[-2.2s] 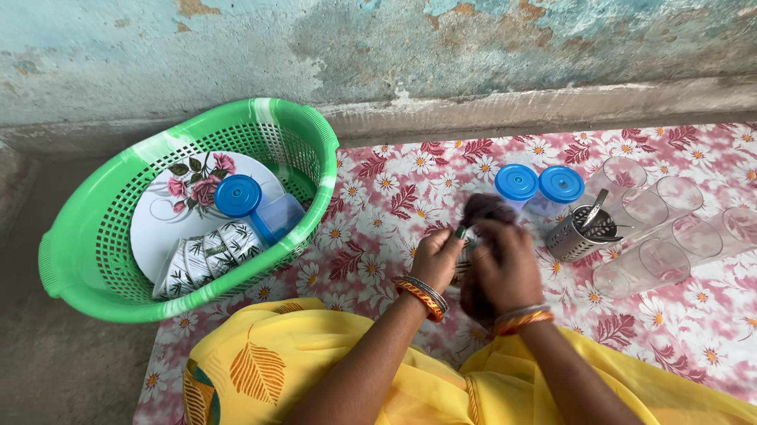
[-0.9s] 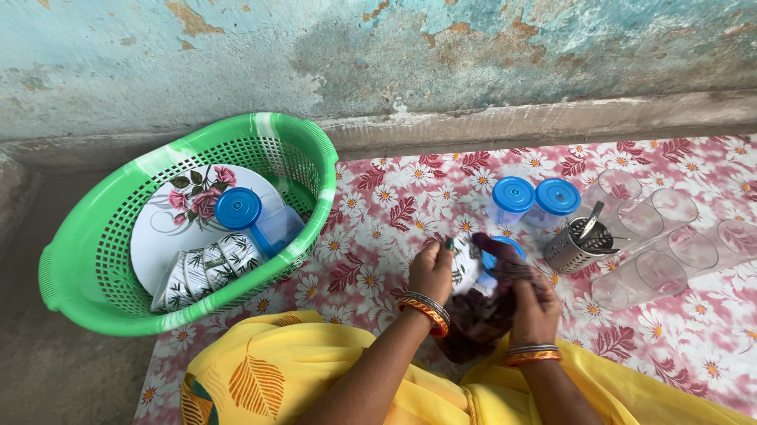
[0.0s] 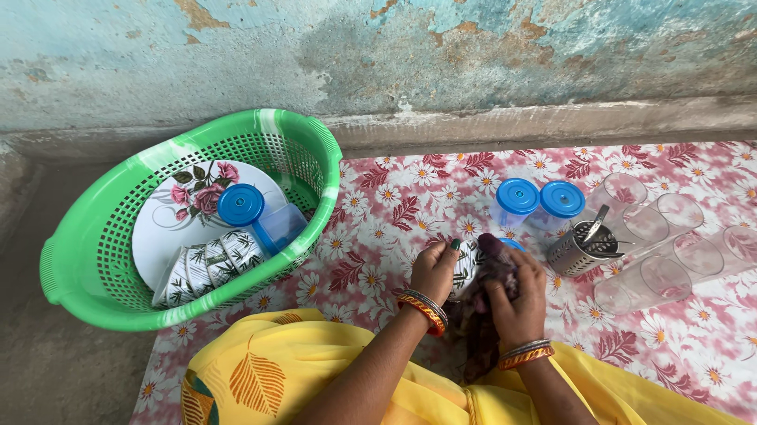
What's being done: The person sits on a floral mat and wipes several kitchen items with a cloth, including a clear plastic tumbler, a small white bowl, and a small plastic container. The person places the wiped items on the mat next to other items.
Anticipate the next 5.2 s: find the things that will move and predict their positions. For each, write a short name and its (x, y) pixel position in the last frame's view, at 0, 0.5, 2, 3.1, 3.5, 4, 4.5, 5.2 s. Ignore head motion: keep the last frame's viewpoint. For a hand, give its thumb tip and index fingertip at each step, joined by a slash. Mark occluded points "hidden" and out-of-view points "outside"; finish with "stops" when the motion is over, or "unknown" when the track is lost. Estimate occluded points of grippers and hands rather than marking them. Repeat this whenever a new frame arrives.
small white bowl with bamboo leaf pattern: (462, 267) (467, 274) (460, 272) (462, 285) (462, 283) (469, 285) (464, 281) (477, 284)
dark maroon checked cloth: (484, 305) (485, 316) (468, 313) (466, 313) (468, 315) (475, 319) (469, 322) (473, 334)
left hand: (457, 242)/(455, 264) (461, 248)/(459, 266) (453, 246)/(452, 263) (466, 250)/(462, 275) (461, 246)/(461, 274) (460, 246)/(454, 277) (457, 244)/(457, 274) (477, 260)/(462, 279)
right hand: (494, 281)/(512, 254) (502, 287)/(510, 269) (484, 284)/(487, 273) (478, 290)/(477, 279) (482, 283)/(479, 275) (489, 273)/(487, 262) (485, 276)/(484, 265) (514, 272)/(515, 259)

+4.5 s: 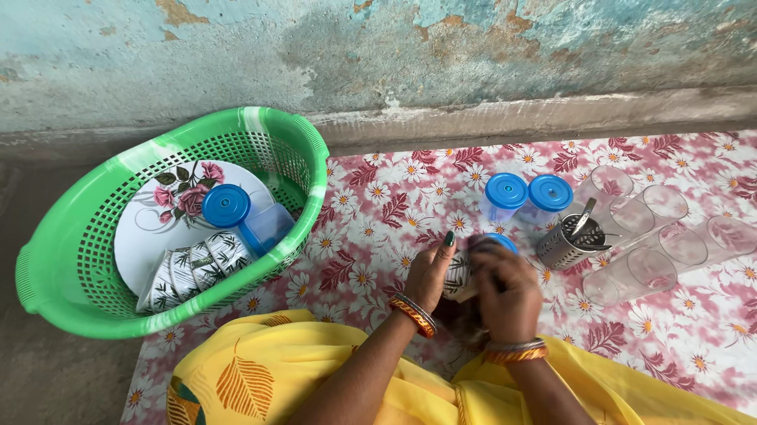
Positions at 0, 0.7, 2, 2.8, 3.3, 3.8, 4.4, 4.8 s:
left hand: (450, 237)/(451, 267) (471, 252)/(457, 271) (456, 253)/(464, 254) (456, 252)/(464, 255) (454, 252)/(460, 255) (458, 254)/(464, 255) (463, 262)/(469, 262) (464, 260)/(468, 262)
right hand: (479, 268)/(478, 256) (508, 264)/(508, 251) (474, 283)/(473, 271) (495, 265)/(495, 254) (492, 267)/(492, 257) (485, 271)/(485, 259) (493, 262)/(493, 253) (482, 274)/(480, 263)

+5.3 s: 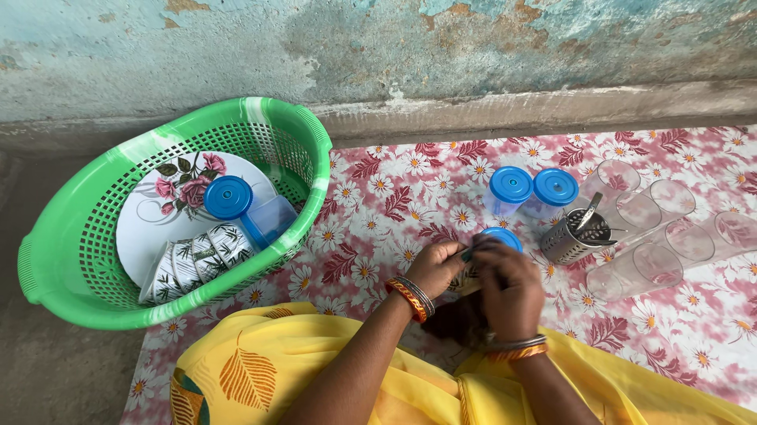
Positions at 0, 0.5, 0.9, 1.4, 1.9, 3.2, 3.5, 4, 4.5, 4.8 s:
small white bowl with bamboo leaf pattern: (466, 273) (493, 271) (473, 282) (474, 275) (469, 278) (455, 267) (452, 265) (455, 257) (461, 259) (462, 276)
dark maroon checked cloth: (461, 316) (481, 329) (478, 329) (473, 326) (471, 331) (461, 328) (460, 326) (448, 330) (447, 324) (466, 328)
left hand: (467, 260)/(472, 260) (473, 263)/(484, 263) (475, 284)/(482, 275) (468, 277)/(476, 274) (463, 279)/(472, 273) (451, 254)/(460, 253) (445, 243)/(453, 246) (444, 231)/(448, 259) (444, 229)/(450, 260) (449, 232)/(460, 264)
right hand: (487, 267)/(485, 257) (524, 261)/(506, 257) (507, 266)/(503, 258) (511, 266)/(508, 258) (500, 267)/(497, 257) (479, 274)/(476, 264) (484, 267)/(484, 258) (455, 290)/(448, 277) (458, 289)/(451, 278) (498, 260)/(494, 248)

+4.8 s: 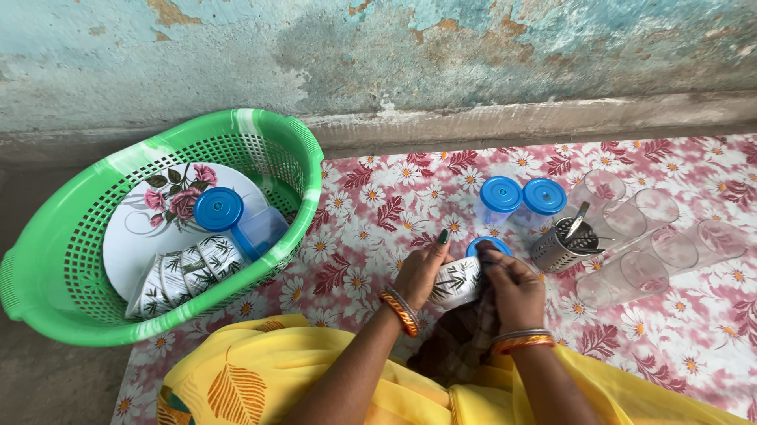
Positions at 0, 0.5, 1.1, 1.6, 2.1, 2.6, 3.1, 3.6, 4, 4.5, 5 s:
small white bowl with bamboo leaf pattern: (455, 282) (474, 282) (448, 261) (463, 276) (449, 275) (453, 272) (457, 282) (461, 282) (444, 279) (458, 273) (453, 288)
dark maroon checked cloth: (460, 334) (458, 343) (433, 343) (459, 335) (448, 337) (440, 338) (456, 338) (463, 338) (448, 335) stops
left hand: (441, 238)/(453, 270) (467, 263)/(465, 267) (434, 251)/(442, 260) (452, 258)/(460, 262) (444, 256)/(450, 265) (445, 250)/(445, 272) (447, 243)/(446, 274) (445, 244)/(446, 271) (432, 237)/(441, 257) (441, 246)/(447, 259) (457, 280)/(462, 277)
right hand: (490, 266)/(487, 254) (489, 286)/(471, 284) (446, 300)/(441, 288) (502, 275)/(501, 268) (471, 279)/(470, 269) (459, 291)/(455, 280) (487, 274)/(485, 261) (500, 270)/(497, 259) (468, 285)/(463, 274) (492, 276)/(487, 274) (476, 285)/(473, 271)

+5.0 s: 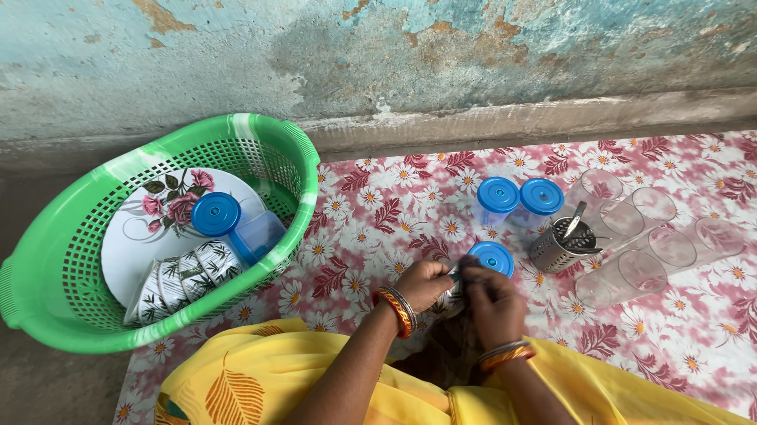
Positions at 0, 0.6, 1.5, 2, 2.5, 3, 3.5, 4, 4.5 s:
small white bowl with bamboo leaf pattern: (451, 289) (453, 284) (454, 287) (450, 274) (452, 269) (445, 264) (466, 274) (440, 290) (461, 285)
dark maroon checked cloth: (451, 339) (452, 341) (455, 338) (452, 335) (460, 328) (432, 327) (455, 341) (436, 343) (464, 344)
left hand: (454, 281)/(459, 279) (451, 275)/(461, 270) (456, 257)/(443, 283) (440, 253)/(441, 260) (436, 250)/(439, 256) (428, 242)/(429, 263) (449, 253)/(445, 268) (445, 261)/(440, 281) (447, 253)/(456, 266)
right hand: (473, 286)/(470, 273) (477, 282)/(476, 271) (481, 276)/(479, 264) (479, 276)/(477, 262) (491, 275)/(493, 258) (442, 302)/(432, 290) (492, 282)/(475, 279) (457, 294)/(454, 279) (499, 278)/(493, 267)

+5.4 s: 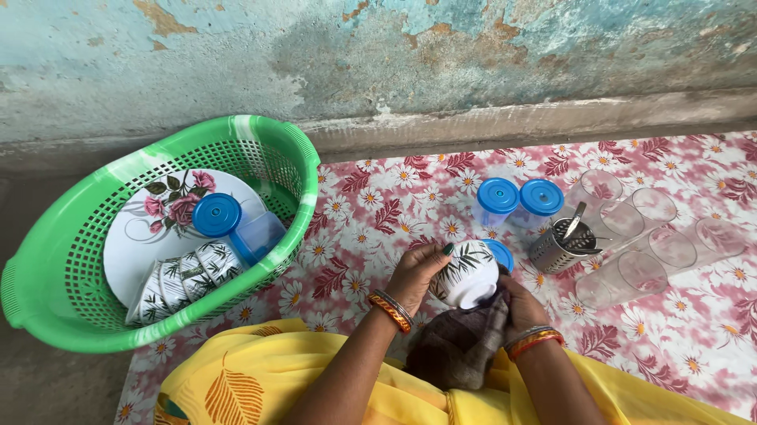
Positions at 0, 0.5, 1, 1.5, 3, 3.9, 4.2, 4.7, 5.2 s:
small white bowl with bamboo leaf pattern: (466, 273) (445, 258) (465, 277) (444, 270) (456, 279) (437, 262) (435, 255) stops
dark maroon checked cloth: (460, 340) (440, 325) (454, 341) (439, 330) (460, 338) (454, 327) stops
left hand: (448, 255)/(450, 262) (427, 243)/(430, 251) (459, 266)/(456, 271) (434, 252)/(439, 270) (433, 245)/(437, 268) (411, 238)/(419, 245) (408, 236)/(415, 243) (408, 235)/(417, 243) (401, 233)/(412, 238)
right hand: (498, 275)/(488, 271) (451, 294)/(438, 281) (489, 288)/(472, 284) (451, 301)/(443, 287) (497, 276)/(486, 265) (465, 281)/(461, 265) (465, 280)/(459, 265) (463, 284)/(455, 270) (468, 291)/(461, 277)

